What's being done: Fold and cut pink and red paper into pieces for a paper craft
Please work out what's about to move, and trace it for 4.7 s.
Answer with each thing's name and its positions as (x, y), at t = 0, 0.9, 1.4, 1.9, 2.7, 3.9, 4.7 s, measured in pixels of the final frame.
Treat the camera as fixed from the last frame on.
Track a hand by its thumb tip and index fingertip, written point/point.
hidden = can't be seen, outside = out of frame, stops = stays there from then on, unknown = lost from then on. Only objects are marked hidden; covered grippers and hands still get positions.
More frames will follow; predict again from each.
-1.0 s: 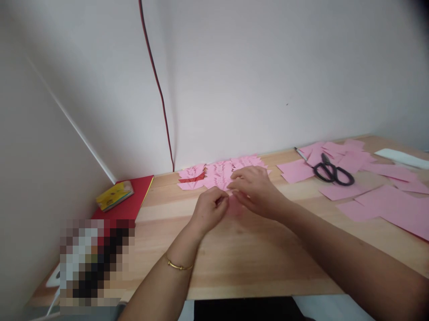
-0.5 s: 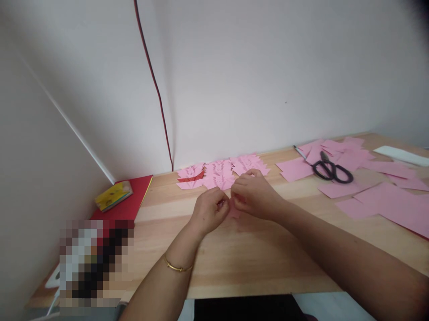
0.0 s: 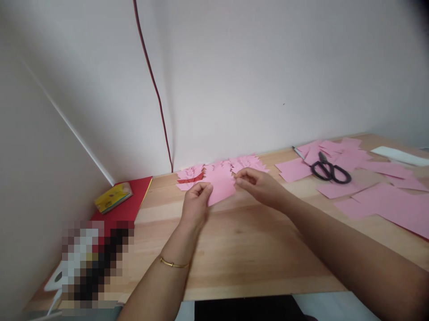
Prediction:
folded pink paper square: (221, 188) (221, 199) (222, 200) (222, 199) (225, 200) (227, 204) (228, 203)
left hand: (213, 185)/(212, 189) (217, 187)/(216, 189) (222, 193)/(222, 198) (223, 192)/(221, 200) (221, 199)/(220, 209) (217, 204)/(217, 214) (221, 204)/(219, 211)
right hand: (238, 181)/(238, 182) (236, 190)/(230, 192) (236, 189)/(230, 193) (235, 196)/(227, 194) (230, 192)/(231, 196) (226, 198)/(227, 203) (228, 194)/(230, 203)

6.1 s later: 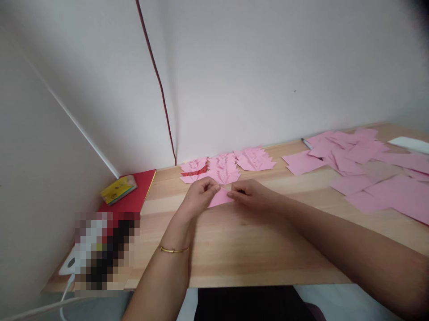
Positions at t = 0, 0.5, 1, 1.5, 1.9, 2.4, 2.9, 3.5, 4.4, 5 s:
folded pink paper square: (221, 198) (220, 197) (229, 203) (223, 192) (223, 200) (231, 200) (233, 199) (225, 202) (228, 205) (226, 200)
left hand: (220, 187)/(215, 192) (219, 186)/(214, 191) (231, 191)/(228, 196) (216, 183)/(211, 188) (226, 189)/(223, 193) (225, 198)/(222, 200) (225, 191)/(223, 191) (227, 192)/(224, 195) (224, 204)/(218, 206) (225, 198)/(218, 201)
right hand: (228, 194)/(243, 198) (229, 190)/(246, 194) (234, 194)/(237, 196) (243, 193)/(246, 194) (228, 193)/(233, 197) (230, 190)/(239, 197) (232, 188)/(241, 193) (228, 195)/(240, 202) (229, 190)/(237, 196) (229, 201)/(243, 207)

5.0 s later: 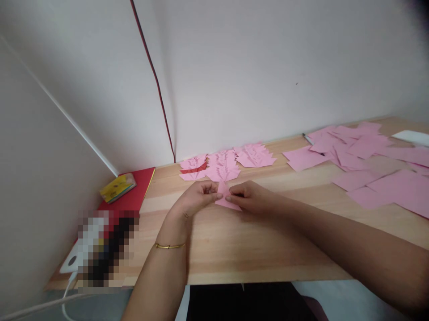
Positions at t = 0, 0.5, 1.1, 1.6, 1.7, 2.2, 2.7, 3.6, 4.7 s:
folded pink paper square: (225, 197) (222, 198) (224, 187) (225, 188) (227, 188) (225, 200) (224, 199) (224, 201) (232, 189)
left hand: (225, 196)/(217, 198) (221, 185)/(215, 190) (225, 189)/(217, 193) (220, 183)/(215, 189) (221, 186)/(216, 191) (223, 191)/(216, 197) (219, 189)/(213, 196) (223, 195)/(219, 200) (204, 188)/(203, 191)
right hand: (229, 198)/(242, 204) (228, 201)/(241, 203) (229, 192)/(243, 195) (229, 205)/(234, 206) (227, 202)/(229, 201) (228, 190)/(240, 199) (229, 186)/(238, 200) (227, 195)/(235, 202) (235, 179)/(239, 185)

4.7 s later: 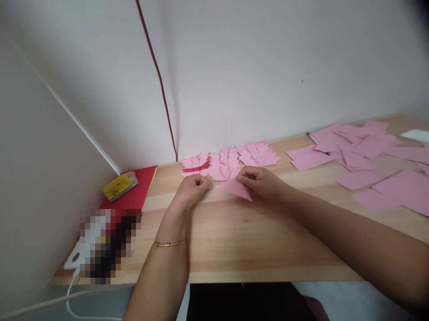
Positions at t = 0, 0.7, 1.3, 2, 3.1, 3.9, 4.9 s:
folded pink paper square: (235, 188) (234, 193) (234, 194) (226, 203) (222, 198) (225, 194) (220, 200)
left hand: (207, 186)/(205, 190) (226, 188)/(223, 190) (228, 189)/(225, 189) (232, 191)/(226, 195) (222, 187)/(215, 192) (222, 186)/(226, 183) (222, 191)/(224, 190)
right hand: (238, 177)/(242, 184) (235, 183)/(236, 189) (235, 182)/(237, 190) (239, 197)/(243, 201) (246, 189)/(254, 191) (232, 187)/(232, 186) (229, 197)/(232, 197)

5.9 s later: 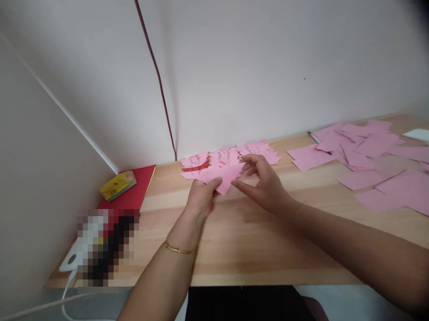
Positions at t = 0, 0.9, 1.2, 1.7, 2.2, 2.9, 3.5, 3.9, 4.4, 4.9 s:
folded pink paper square: (225, 177) (223, 180) (223, 180) (222, 181) (222, 181) (225, 185) (226, 185) (225, 181) stops
left hand: (226, 178)/(220, 169) (225, 178)/(230, 175) (229, 180)/(235, 178) (232, 182)/(237, 179) (232, 182)/(237, 180) (233, 185)/(236, 187) (234, 185)/(235, 187) (237, 192)/(235, 190) (242, 193)/(236, 199) (233, 186)/(232, 183)
right hand: (235, 183)/(240, 162) (237, 183)/(240, 187) (235, 182)/(239, 186) (235, 183)/(238, 187) (235, 183)/(240, 188) (235, 184)/(237, 186) (235, 183)/(239, 189) (235, 184)/(240, 189) (237, 180)/(243, 185) (230, 192)/(241, 192)

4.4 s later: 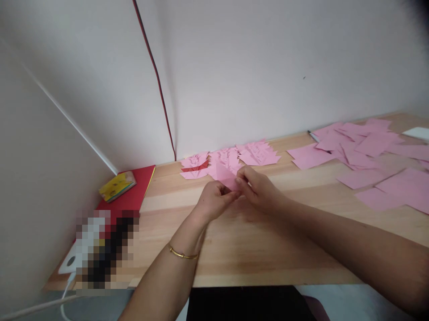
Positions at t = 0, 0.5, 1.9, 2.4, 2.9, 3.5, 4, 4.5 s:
left hand: (243, 193)/(237, 199) (234, 186)/(233, 183) (235, 188)/(233, 188) (228, 182)/(230, 189) (224, 179)/(225, 183) (224, 179)/(225, 179) (229, 181)/(230, 180) (224, 181)/(220, 173)
right hand: (238, 180)/(244, 185) (231, 192)/(242, 192) (237, 190)/(242, 195) (241, 191)/(245, 196) (242, 190)/(240, 187) (242, 176)/(241, 174) (237, 180)/(235, 185) (235, 187)/(228, 178)

